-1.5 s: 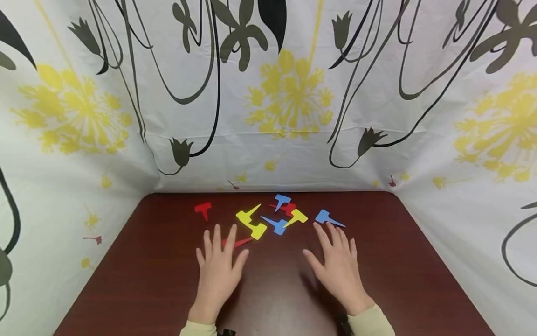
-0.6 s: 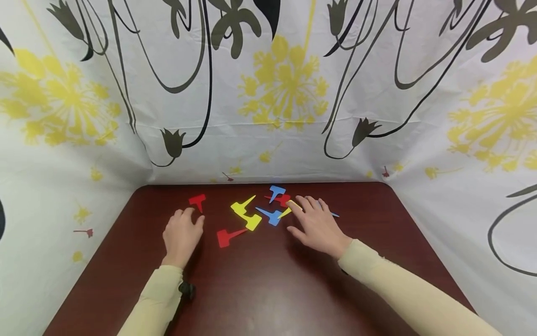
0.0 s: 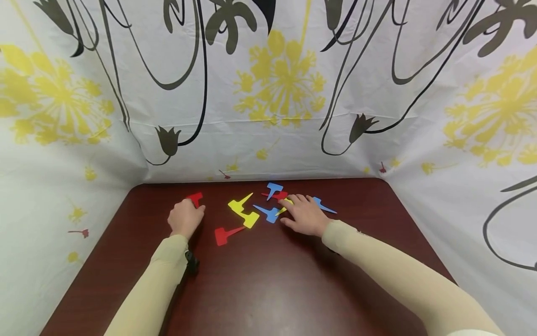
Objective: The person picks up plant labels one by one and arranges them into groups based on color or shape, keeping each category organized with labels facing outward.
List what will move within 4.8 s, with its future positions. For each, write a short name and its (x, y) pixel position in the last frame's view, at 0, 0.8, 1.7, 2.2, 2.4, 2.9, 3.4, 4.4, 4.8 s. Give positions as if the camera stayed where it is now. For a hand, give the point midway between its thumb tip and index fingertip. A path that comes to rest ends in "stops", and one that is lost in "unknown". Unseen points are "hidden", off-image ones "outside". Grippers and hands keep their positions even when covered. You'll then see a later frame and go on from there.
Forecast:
red plant label: (196, 199) (196, 197) (186, 209) (181, 222) (180, 228) (175, 244) (177, 251) (178, 250) (181, 245)
left hand: (204, 212) (201, 211) (180, 226) (175, 241) (174, 249) (170, 266) (173, 274) (175, 272) (179, 267)
right hand: (285, 211) (278, 211) (262, 209) (253, 215) (253, 219) (247, 226) stops

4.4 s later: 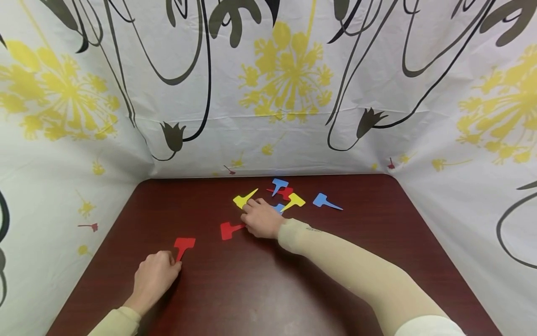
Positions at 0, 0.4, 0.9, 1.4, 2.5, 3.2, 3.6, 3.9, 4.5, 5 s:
red plant label: (184, 245) (186, 241) (189, 238) stops
red plant label: (228, 231) (229, 228) (228, 228) (228, 227) (226, 228) (215, 234) (210, 235) stops
left hand: (180, 267) (185, 263) (187, 258) (178, 242) (183, 245) stops
right hand: (250, 224) (250, 223) (250, 223) (250, 222) (236, 231) (217, 254) (213, 253) stops

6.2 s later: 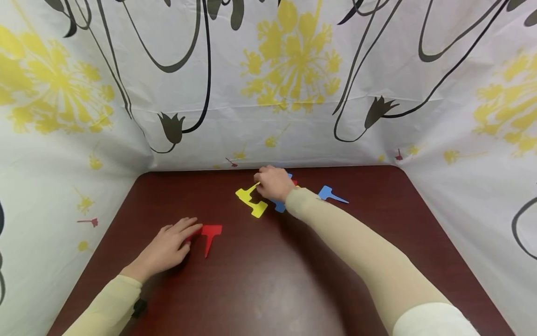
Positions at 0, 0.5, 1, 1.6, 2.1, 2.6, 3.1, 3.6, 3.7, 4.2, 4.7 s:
red plant label: (294, 183) hidden hidden hidden hidden hidden hidden hidden hidden (230, 227) (231, 228)
left hand: (201, 235) (214, 241) (216, 244) (217, 248) unknown
right hand: (261, 186) (276, 179) (276, 181) (274, 182) (274, 175) (274, 171) (260, 178) (241, 208) (238, 217) (237, 245) (237, 244)

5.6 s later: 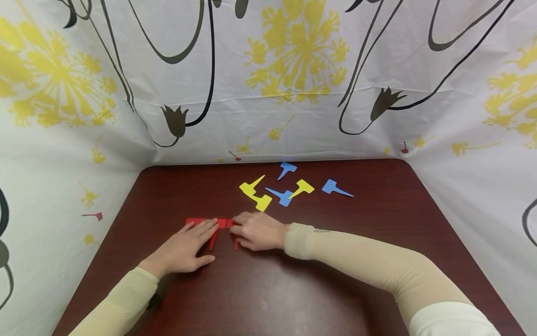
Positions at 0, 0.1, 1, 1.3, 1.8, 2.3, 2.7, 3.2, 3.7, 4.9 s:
yellow plant label: (262, 202) (262, 202) (262, 202) (262, 202) (257, 201) (256, 200) (260, 199) (259, 190) (262, 203) (255, 224)
left hand: (222, 242) (222, 242) (228, 243) (237, 243) (245, 236) (243, 237) unknown
right hand: (239, 236) (239, 235) (247, 208) (259, 198) (260, 199) (260, 201) (258, 197) (261, 187) (264, 199) (263, 224)

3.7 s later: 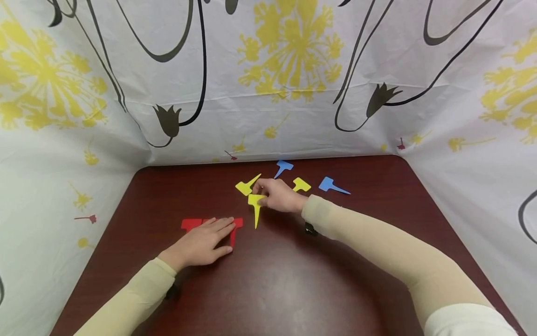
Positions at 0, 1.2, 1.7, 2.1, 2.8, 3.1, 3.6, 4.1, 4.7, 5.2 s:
yellow plant label: (257, 203) (251, 224) stops
yellow plant label: (246, 187) (246, 187) (246, 187) (246, 187) (246, 187) (246, 187) (246, 187) (245, 186) (245, 185) (243, 176)
left hand: (238, 238) (237, 238) (237, 238) (239, 238) (240, 238) (240, 237) (249, 238) (257, 238) stops
right hand: (260, 199) (259, 223) (259, 223) (259, 217) (259, 221) (260, 221) (261, 191) (260, 178) stops

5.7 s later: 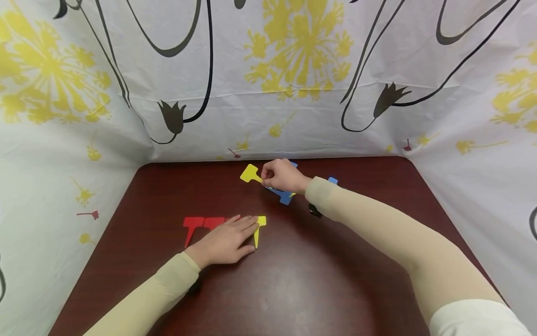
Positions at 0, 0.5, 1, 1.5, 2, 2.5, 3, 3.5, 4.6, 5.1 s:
yellow plant label: (251, 175) (264, 183) (277, 199) (275, 219) stops
right hand: (267, 183) (279, 194) (291, 213) (288, 229) (282, 221) (281, 230) (281, 230) (286, 206) (297, 195) (300, 191)

